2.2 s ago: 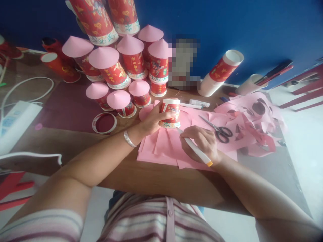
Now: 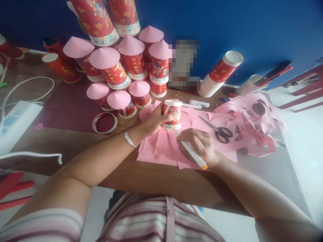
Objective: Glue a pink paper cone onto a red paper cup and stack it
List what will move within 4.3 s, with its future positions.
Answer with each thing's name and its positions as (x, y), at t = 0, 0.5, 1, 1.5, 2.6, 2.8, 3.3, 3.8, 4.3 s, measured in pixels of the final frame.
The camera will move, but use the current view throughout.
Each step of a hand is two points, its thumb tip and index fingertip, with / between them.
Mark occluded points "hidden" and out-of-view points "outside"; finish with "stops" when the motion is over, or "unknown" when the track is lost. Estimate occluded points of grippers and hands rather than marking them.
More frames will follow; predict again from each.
left hand: (178, 115)/(178, 105) (179, 117)/(178, 107) (179, 117)/(178, 106) (179, 116)/(179, 105) (178, 113)/(174, 111) stops

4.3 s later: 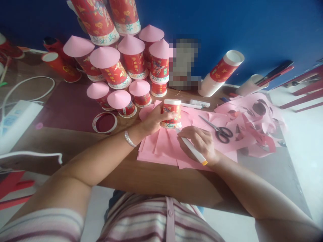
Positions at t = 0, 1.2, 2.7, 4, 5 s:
left hand: (179, 114)/(175, 111) (178, 113)/(174, 112) (178, 114)/(175, 111) (177, 112)/(178, 109) (173, 112)/(176, 107)

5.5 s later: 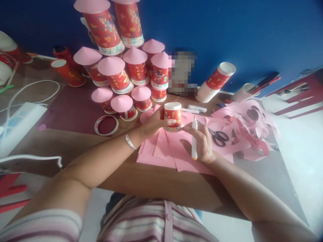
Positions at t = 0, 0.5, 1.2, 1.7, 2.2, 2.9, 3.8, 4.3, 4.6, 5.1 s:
red patterned paper cup: (173, 116) (182, 127) (176, 128) stops
white craft knife with orange end: (194, 138) (209, 126) (206, 125) (205, 119) (203, 118) (199, 116) (187, 119) stops
left hand: (177, 120)/(176, 113) (186, 142)/(189, 118) (163, 116)/(165, 109) (169, 108)/(171, 112) (173, 110)/(175, 110) (175, 113)/(175, 113) (167, 114)/(169, 117) (168, 114)/(170, 114) (154, 114)/(159, 113) (141, 120)/(149, 117)
right hand: (181, 139)/(185, 127) (198, 126)/(202, 108) (193, 118)/(195, 119) (194, 116)/(195, 116) (193, 114)/(195, 116) (192, 112)/(192, 116) (188, 85)/(180, 82) (197, 98)/(189, 92) (201, 112)/(196, 112) (198, 121)/(192, 119)

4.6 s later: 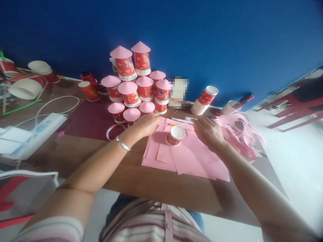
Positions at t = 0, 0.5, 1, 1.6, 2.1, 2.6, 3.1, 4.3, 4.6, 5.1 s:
white glue tube: (191, 119) (191, 119) (191, 119) (191, 119) (193, 116) (185, 120) (190, 120) (188, 125) (187, 131) (187, 128)
left hand: (157, 124)/(161, 123) (146, 129)/(152, 127) (152, 138)/(158, 135) (161, 124)/(166, 125) (170, 119)/(173, 114) (178, 122)/(178, 117) (164, 125)/(164, 128) (185, 128)/(186, 126) (188, 133)/(187, 130) (187, 131)/(183, 129)
right hand: (195, 122)/(192, 123) (194, 129)/(189, 128) (192, 131)/(188, 129) (199, 120)/(196, 119) (200, 119)/(196, 116) (189, 122)/(188, 121) (193, 121)/(192, 122) (199, 129)/(190, 130) (199, 127)/(189, 131) (200, 126)/(193, 140)

